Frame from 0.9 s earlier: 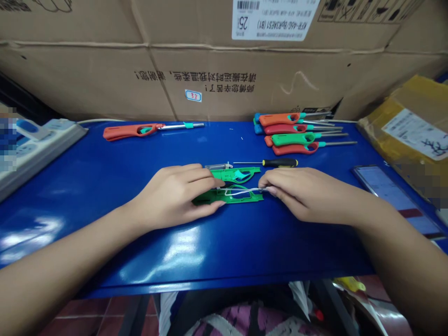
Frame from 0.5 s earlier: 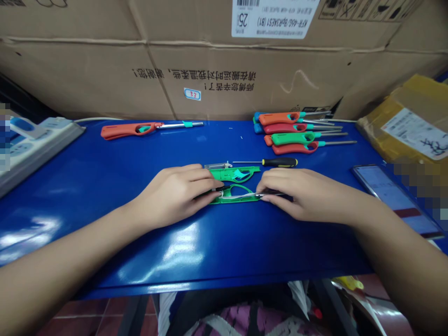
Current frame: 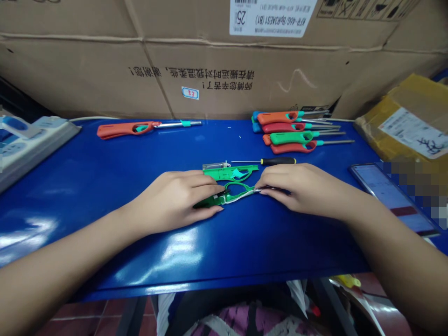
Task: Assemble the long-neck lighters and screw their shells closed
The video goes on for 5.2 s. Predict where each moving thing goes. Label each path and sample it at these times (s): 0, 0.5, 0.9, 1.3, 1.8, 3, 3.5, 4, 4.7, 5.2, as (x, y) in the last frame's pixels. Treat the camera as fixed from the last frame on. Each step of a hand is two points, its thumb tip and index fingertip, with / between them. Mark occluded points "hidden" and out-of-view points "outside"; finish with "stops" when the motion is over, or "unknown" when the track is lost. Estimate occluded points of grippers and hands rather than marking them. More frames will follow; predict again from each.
left hand: (220, 209)/(225, 191) (220, 204)/(225, 190) (220, 204)/(225, 191) (221, 204)/(225, 192) (221, 198)/(220, 194) (219, 196)/(220, 194) (221, 196)/(218, 193) (223, 195)/(217, 194) (220, 194)/(219, 195) (219, 196)/(218, 196)
right hand: (264, 190)/(259, 193) (265, 188)/(256, 192) (265, 192)/(255, 196) (265, 190)/(258, 198) (258, 193)/(251, 188) (243, 202)/(243, 198) (244, 200)/(241, 195) (246, 197)/(242, 198) (261, 188)/(263, 188) (259, 191)/(267, 194)

